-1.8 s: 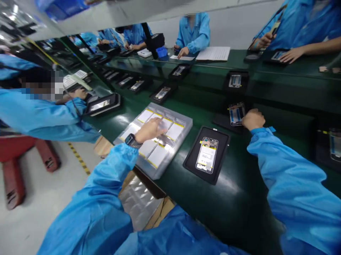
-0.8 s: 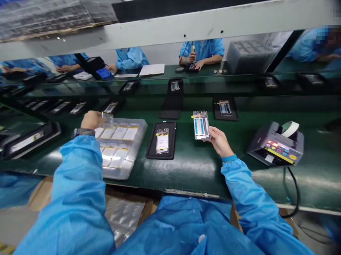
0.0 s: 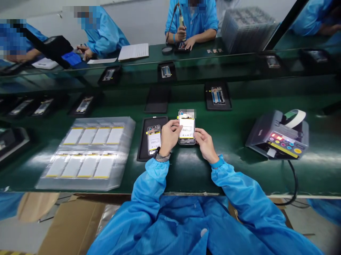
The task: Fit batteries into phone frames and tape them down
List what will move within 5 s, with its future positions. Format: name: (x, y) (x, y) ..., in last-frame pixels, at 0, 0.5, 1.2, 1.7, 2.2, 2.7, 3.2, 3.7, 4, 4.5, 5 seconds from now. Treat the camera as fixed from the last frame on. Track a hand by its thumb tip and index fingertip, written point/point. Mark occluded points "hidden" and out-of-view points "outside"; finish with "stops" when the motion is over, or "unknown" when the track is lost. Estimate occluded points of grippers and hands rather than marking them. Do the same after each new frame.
phone frame with blue adhesive strips: (187, 127) (189, 129) (190, 135) (191, 136) stops
white battery with yellow edges: (186, 128) (189, 129) (190, 138) (191, 139) (192, 141) stops
left hand: (182, 127)/(181, 123) (187, 129)/(185, 127) (191, 129)/(190, 128) (191, 131)/(191, 129) (192, 132)/(191, 130) (193, 132)/(192, 135) (193, 131)/(192, 131) (193, 131)/(192, 131) (194, 131)/(192, 132) stops
right hand: (193, 133)/(193, 131) (196, 129)/(196, 128) (192, 132)/(194, 131) (193, 132)/(196, 133) (194, 132)/(196, 134) (194, 133)/(197, 137) (196, 132)/(197, 136) (196, 132)/(197, 136) (195, 132)/(197, 136) (194, 132)/(198, 137) (193, 132)/(199, 138)

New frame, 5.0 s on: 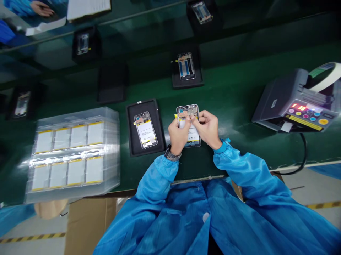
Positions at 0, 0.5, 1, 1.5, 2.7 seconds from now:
phone frame with blue adhesive strips: (189, 125) (193, 123) (195, 126) (196, 125) (194, 126)
white battery with yellow edges: (190, 129) (195, 127) (196, 128) (197, 127) (194, 128)
small piece of white tape: (287, 127) (287, 127) (287, 129) (208, 135) (196, 135)
left hand: (190, 116)/(189, 118) (190, 116)/(189, 114) (195, 121)/(192, 118) stops
right hand: (191, 117)/(198, 122) (216, 117)/(216, 124) (288, 125)/(287, 133) (210, 136)/(210, 139) (195, 134)/(200, 132)

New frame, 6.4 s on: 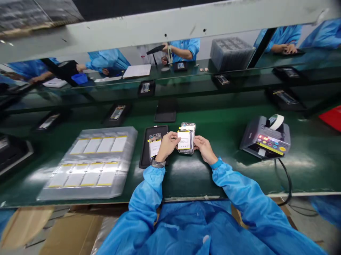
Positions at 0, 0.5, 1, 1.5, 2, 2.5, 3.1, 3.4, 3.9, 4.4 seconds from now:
phone frame with blue adhesive strips: (187, 138) (185, 139) (190, 140) (188, 141) (189, 142) (189, 142) (188, 143) (188, 142) (189, 143) (194, 142)
white battery with yellow edges: (184, 140) (185, 143) (191, 147) (190, 147) (190, 148) (189, 148) (189, 149) (189, 149) (189, 149) (193, 147)
left hand: (185, 139)/(179, 137) (183, 140)/(176, 136) (191, 141)/(188, 143) (188, 140)/(188, 141) (189, 141)/(188, 143) (190, 140)/(188, 140) (190, 141)/(187, 143) (190, 141)/(188, 142) (190, 141)/(188, 142) (193, 144)/(191, 143)

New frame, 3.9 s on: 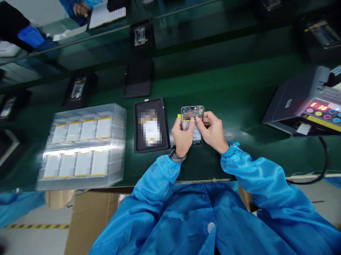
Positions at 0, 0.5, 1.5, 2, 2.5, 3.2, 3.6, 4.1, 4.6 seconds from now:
small piece of white tape: (304, 129) (304, 129) (303, 129) (293, 137) (205, 139) (203, 138) (203, 137) (200, 138) hidden
left hand: (193, 118)/(191, 119) (199, 123)/(195, 121) (199, 122)/(194, 122) (199, 122)/(195, 121) (198, 122)/(194, 121) (197, 120)/(193, 121) (196, 120)/(193, 121) (196, 120)/(193, 119) (193, 119)/(192, 118)
right hand: (195, 118)/(197, 120) (200, 114)/(203, 117) (304, 128)/(303, 134) (294, 137)/(294, 140) (203, 138)/(207, 141) (202, 136)/(206, 139) (203, 137)/(208, 138) (195, 141)/(204, 137) (193, 133)/(199, 134)

